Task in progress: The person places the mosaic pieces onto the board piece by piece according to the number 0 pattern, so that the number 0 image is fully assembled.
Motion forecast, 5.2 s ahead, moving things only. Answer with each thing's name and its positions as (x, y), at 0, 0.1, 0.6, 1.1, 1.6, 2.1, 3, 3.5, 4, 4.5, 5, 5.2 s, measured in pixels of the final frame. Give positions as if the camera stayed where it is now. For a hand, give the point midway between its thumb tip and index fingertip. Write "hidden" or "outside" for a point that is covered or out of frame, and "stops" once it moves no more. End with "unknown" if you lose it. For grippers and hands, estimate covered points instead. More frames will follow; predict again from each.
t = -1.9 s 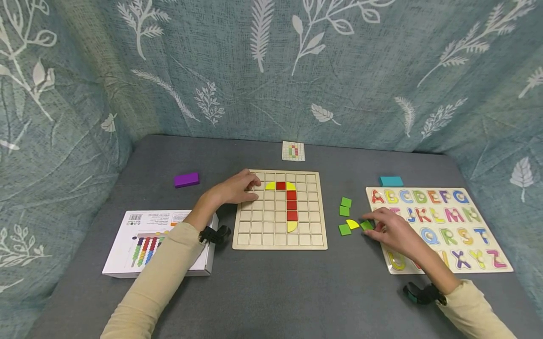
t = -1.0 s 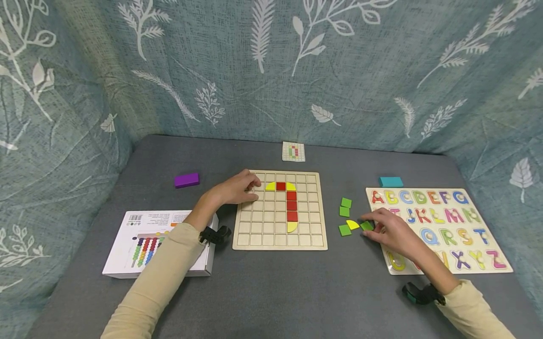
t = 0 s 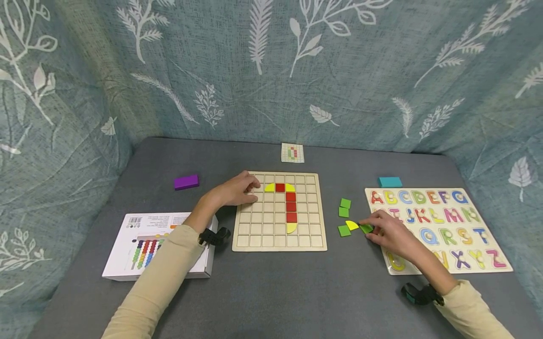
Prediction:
green square tile: (366, 228) (366, 228) (366, 229) (364, 225) (318, 215) (285, 218) (280, 225) stops
right hand: (350, 228) (350, 228) (349, 229) (345, 226) (302, 216) (269, 219) (265, 229) (268, 231) (309, 220) (329, 217) (335, 219) (336, 220)

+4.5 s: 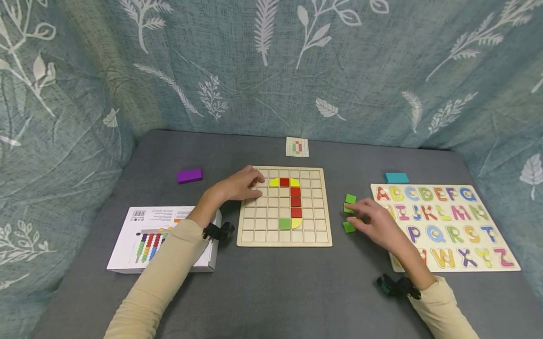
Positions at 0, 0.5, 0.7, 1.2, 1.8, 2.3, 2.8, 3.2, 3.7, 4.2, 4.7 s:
yellow quarter-circle tile: (356, 221) (356, 221) (354, 220) (356, 219) (362, 219) (362, 220) (364, 220) (358, 218) (338, 221) (330, 216) (324, 215)
right hand: (333, 213) (339, 216) (340, 217) (341, 218) (344, 219) (343, 219) (346, 220) (340, 216) (323, 221) (314, 215) (306, 215)

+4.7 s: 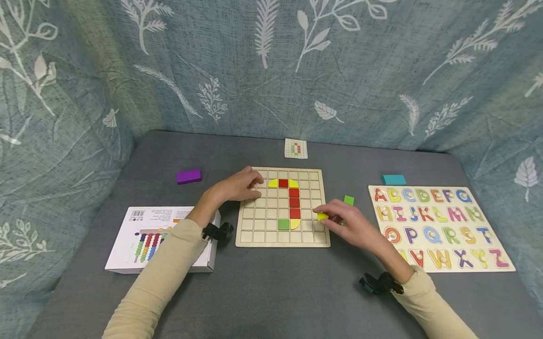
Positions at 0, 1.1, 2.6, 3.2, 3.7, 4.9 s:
yellow quarter-circle tile: (322, 217) (270, 224) (272, 223) (271, 225) hidden (273, 224)
right hand: (305, 216) (256, 225) (259, 225) (260, 227) (260, 229) (337, 213)

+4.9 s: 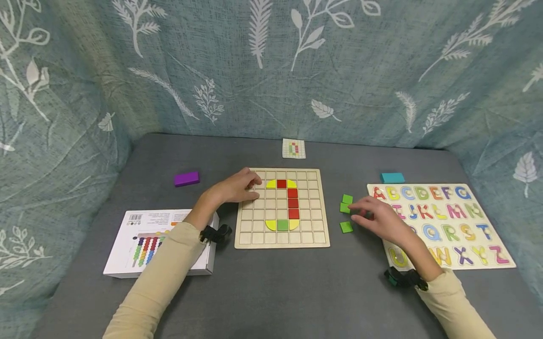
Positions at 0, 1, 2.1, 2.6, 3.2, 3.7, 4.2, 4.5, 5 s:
green square tile: (347, 199) (347, 199) (348, 195) (349, 191) (345, 190) (332, 190) (324, 189) (318, 191) (304, 193)
right hand: (336, 213) (336, 208) (333, 193) (332, 192) (328, 191) (316, 191) (309, 192) (303, 193) (290, 194)

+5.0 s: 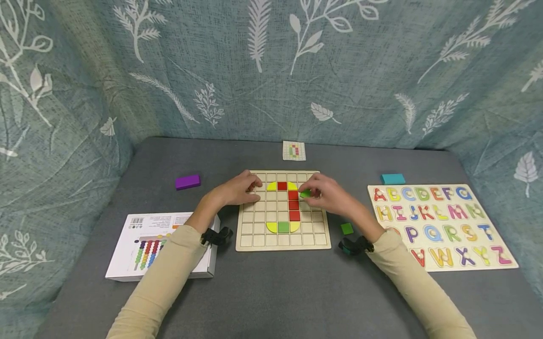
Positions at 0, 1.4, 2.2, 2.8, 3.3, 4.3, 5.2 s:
green square tile: (305, 195) (271, 196) stops
right hand: (291, 196) (259, 197) (260, 195) (260, 197) (260, 198) (262, 198) (326, 204)

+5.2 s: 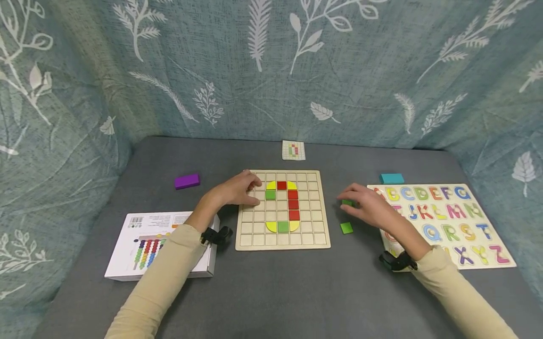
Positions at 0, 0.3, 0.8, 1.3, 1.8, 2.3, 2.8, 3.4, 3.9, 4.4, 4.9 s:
green square tile: (346, 228) (346, 228) (346, 228) (346, 228) (347, 229) (335, 216) (283, 204) (266, 200) stops
right hand: (326, 203) (329, 211) (334, 222) (333, 226) (331, 231) (317, 217) (270, 206) (252, 203) stops

